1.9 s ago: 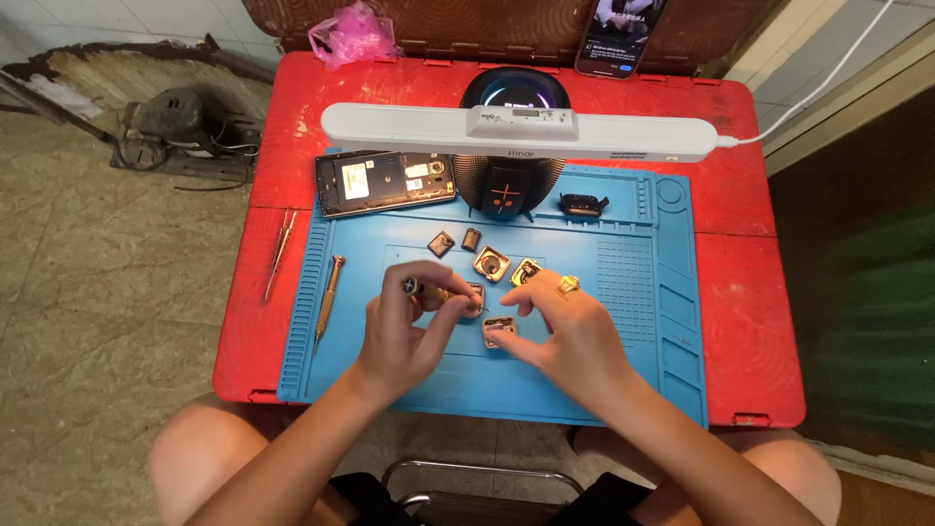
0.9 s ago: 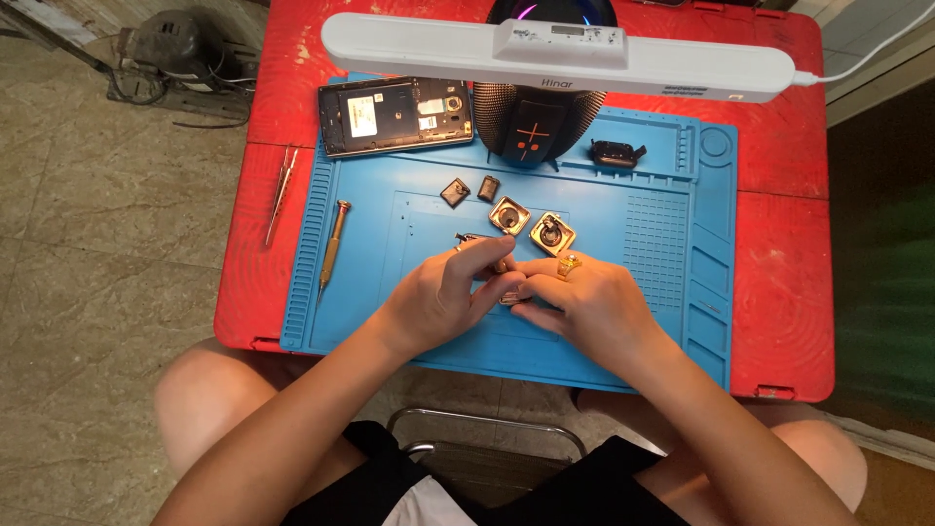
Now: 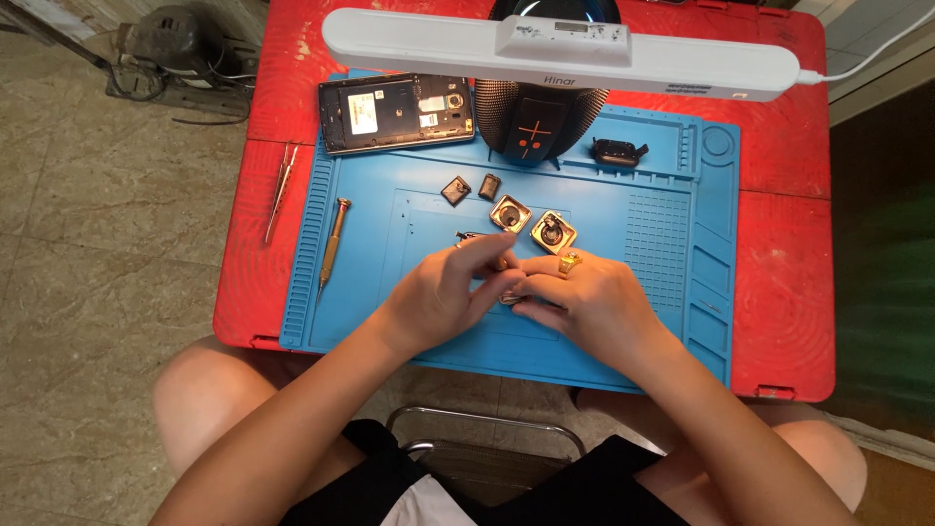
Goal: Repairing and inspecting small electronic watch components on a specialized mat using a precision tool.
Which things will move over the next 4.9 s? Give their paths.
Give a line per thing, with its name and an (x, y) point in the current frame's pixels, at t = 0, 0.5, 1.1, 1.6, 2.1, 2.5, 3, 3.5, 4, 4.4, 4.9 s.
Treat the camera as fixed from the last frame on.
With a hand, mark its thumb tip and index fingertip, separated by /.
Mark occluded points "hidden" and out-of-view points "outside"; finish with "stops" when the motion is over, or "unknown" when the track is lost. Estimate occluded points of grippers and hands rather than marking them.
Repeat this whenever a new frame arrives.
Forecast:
gold precision screwdriver with black cap: (498, 264) (478, 249) (479, 253) (482, 260) (485, 268) (489, 268) (485, 269) (492, 265) (493, 269) hidden hidden
left hand: (514, 270)/(512, 237) (503, 259)/(467, 210) (500, 260)/(464, 215) (504, 270)/(483, 235) (495, 265)/(474, 232) (495, 265)/(469, 229) (501, 268)/(478, 237) (511, 268)/(499, 244) (512, 267)/(506, 242) (516, 271)/(516, 249) (518, 274)/(542, 260)

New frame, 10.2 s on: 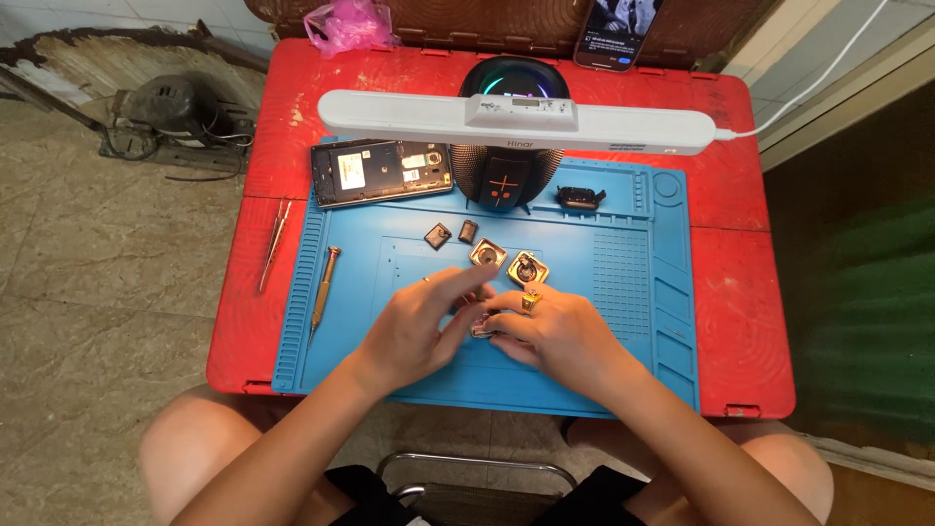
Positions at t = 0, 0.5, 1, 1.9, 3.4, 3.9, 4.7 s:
gold precision screwdriver with black cap: (470, 298) (368, 223) (356, 207) (444, 255) (468, 284) (478, 298) hidden
left hand: (483, 305)/(496, 267) (373, 233)/(348, 180) (361, 216)/(342, 172) (440, 263)/(412, 209) (472, 294)/(461, 257) (481, 302)/(484, 277) (495, 309)/(514, 293)
right hand: (490, 331)/(492, 331) (495, 330)/(500, 322) (519, 288)/(501, 288) (489, 301)/(491, 279) (499, 319)/(507, 294) (500, 335)/(502, 326) (498, 328)/(502, 324)

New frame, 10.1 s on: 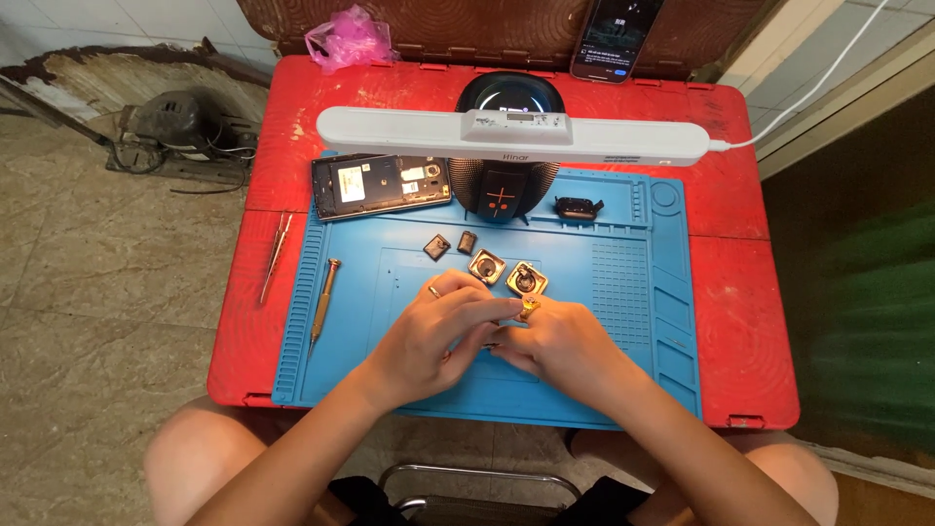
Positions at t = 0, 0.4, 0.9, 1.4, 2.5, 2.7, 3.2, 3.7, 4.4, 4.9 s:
gold precision screwdriver with black cap: hidden hidden hidden (374, 237) (444, 280) (445, 279) (442, 281) (455, 292) (452, 304) (465, 312)
left hand: (496, 322)/(521, 309) (501, 326)/(524, 303) (497, 325)/(515, 297) (383, 251)/(357, 198) (459, 289)/(419, 238) (457, 287)/(414, 237) (458, 290)/(417, 243) (467, 305)/(437, 265) (462, 314)/(449, 280) (474, 323)/(469, 293)
right hand: (498, 339)/(504, 341) (497, 340)/(504, 341) (499, 339)/(498, 340) (494, 344)/(490, 342) (495, 318)/(489, 302) (498, 320)/(491, 308) (497, 317)/(496, 320) (496, 318)/(500, 324) (496, 352)/(496, 337) (492, 343)/(490, 343)

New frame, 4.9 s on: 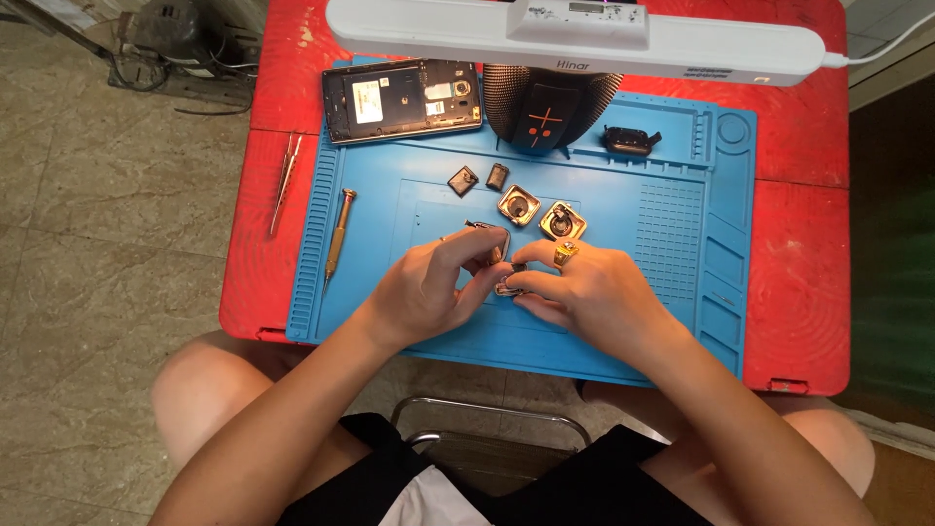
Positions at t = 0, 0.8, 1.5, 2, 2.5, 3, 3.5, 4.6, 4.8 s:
left hand: (504, 267)/(503, 234) (507, 269)/(510, 247) (514, 268)/(538, 251) (514, 270)/(541, 250) (517, 268)/(540, 251) (516, 272)/(549, 259) (522, 276)/(548, 251) (514, 268)/(540, 248) (522, 275)/(541, 247)

